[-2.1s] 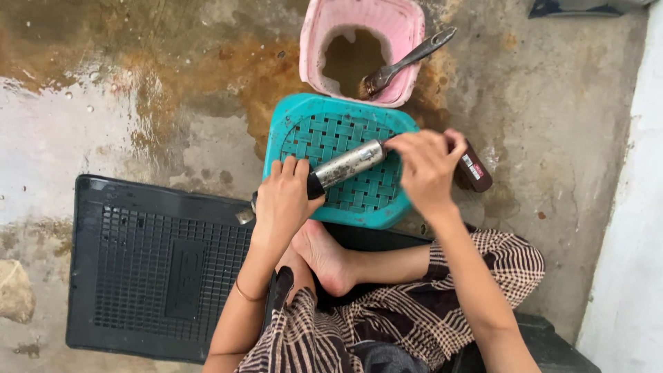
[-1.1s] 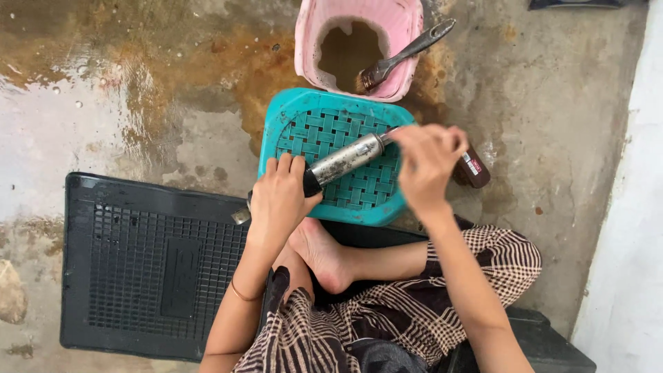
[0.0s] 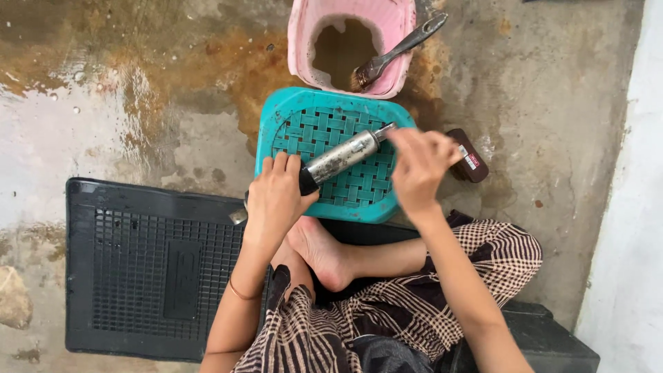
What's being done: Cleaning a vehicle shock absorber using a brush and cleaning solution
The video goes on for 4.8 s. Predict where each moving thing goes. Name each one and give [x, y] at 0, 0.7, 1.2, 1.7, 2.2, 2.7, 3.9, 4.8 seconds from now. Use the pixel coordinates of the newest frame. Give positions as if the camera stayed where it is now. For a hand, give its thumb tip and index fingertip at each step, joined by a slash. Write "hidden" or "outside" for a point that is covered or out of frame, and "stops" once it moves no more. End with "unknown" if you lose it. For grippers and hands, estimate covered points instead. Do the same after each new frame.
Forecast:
small maroon abrasive pad: [393, 136] [402, 130] [399, 126] [394, 127] [382, 143] [392, 135] [380, 140] [397, 129]
left hand: [317, 196]/[296, 169] [317, 195]/[295, 170] [318, 197]/[296, 169] [317, 195]/[295, 170] [317, 196]/[295, 169] [321, 193]/[294, 169] [331, 195]/[299, 163] [327, 194]/[299, 161]
right hand: [406, 140]/[389, 134] [413, 136]/[402, 128] [410, 132]/[400, 126] [407, 133]/[392, 126] [394, 150]/[381, 143] [402, 141]/[390, 134] [385, 146]/[381, 140] [405, 134]/[402, 133]

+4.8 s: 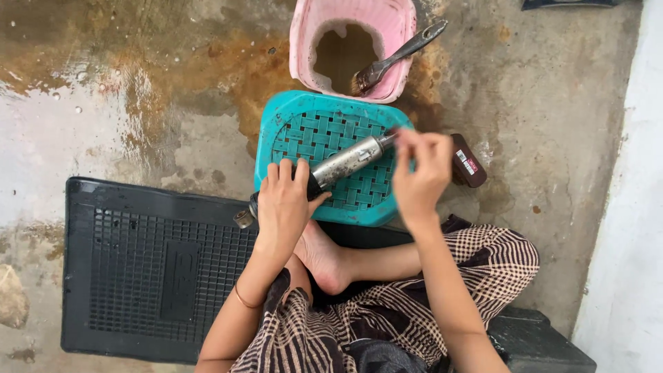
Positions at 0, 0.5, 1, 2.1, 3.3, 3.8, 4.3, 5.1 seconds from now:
silver and black shock absorber: [316, 177] [316, 178] [325, 192] [317, 172] stops
small maroon abrasive pad: [397, 135] [401, 132] [445, 154] [404, 165] [405, 180] [392, 201] [394, 170] [393, 159]
left hand: [326, 197]/[299, 164] [335, 201]/[300, 166] [334, 201]/[314, 181] [328, 195]/[309, 152] [324, 185]/[309, 158] stops
right hand: [404, 139]/[401, 138] [407, 137]/[404, 132] [441, 154]/[449, 146] [394, 158]/[397, 151] [403, 177]/[402, 170] [387, 201]/[386, 194] [394, 172]/[392, 160] [395, 163]/[391, 156]

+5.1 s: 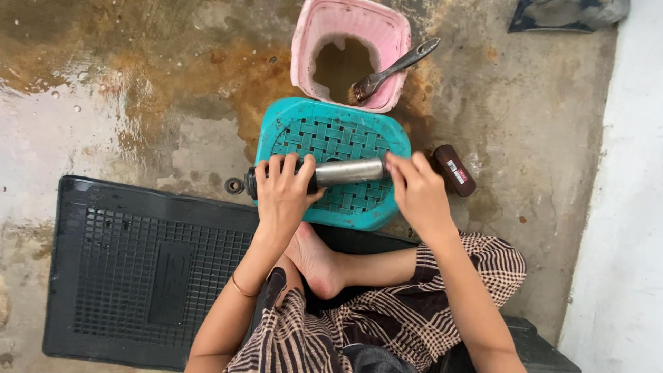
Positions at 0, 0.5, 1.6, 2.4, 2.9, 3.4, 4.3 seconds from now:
small maroon abrasive pad: [388, 163] [389, 157] [387, 150] [393, 163] [397, 172] [393, 189] [388, 169]
right hand: [391, 166]/[387, 159] [389, 155]/[390, 157] [392, 144]/[392, 146] [391, 146]/[393, 149] [395, 171]/[397, 163] [392, 197]/[393, 185] [390, 176]/[390, 162]

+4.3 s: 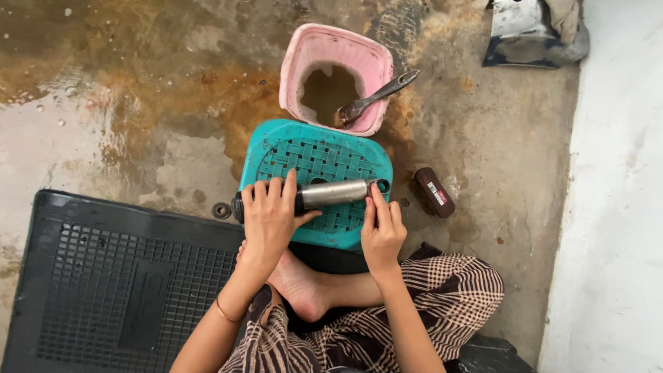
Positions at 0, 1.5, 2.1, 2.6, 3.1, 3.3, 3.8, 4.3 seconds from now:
small maroon abrasive pad: [372, 193] [373, 199] [358, 209] [372, 198] [372, 187] [374, 191] [373, 202] [376, 207]
left hand: [315, 212]/[291, 172] [311, 213]/[292, 177] [310, 206]/[288, 180] [311, 208]/[290, 179] [311, 209]/[288, 184] [311, 208]/[289, 182] [312, 206]/[288, 181] [319, 217]/[289, 188]
right hand: [373, 200]/[373, 187] [373, 204]/[371, 194] [358, 214]/[355, 206] [369, 199]/[367, 191] [372, 192]/[370, 183] [373, 197]/[371, 189] [371, 209]/[370, 200] [376, 214]/[376, 200]

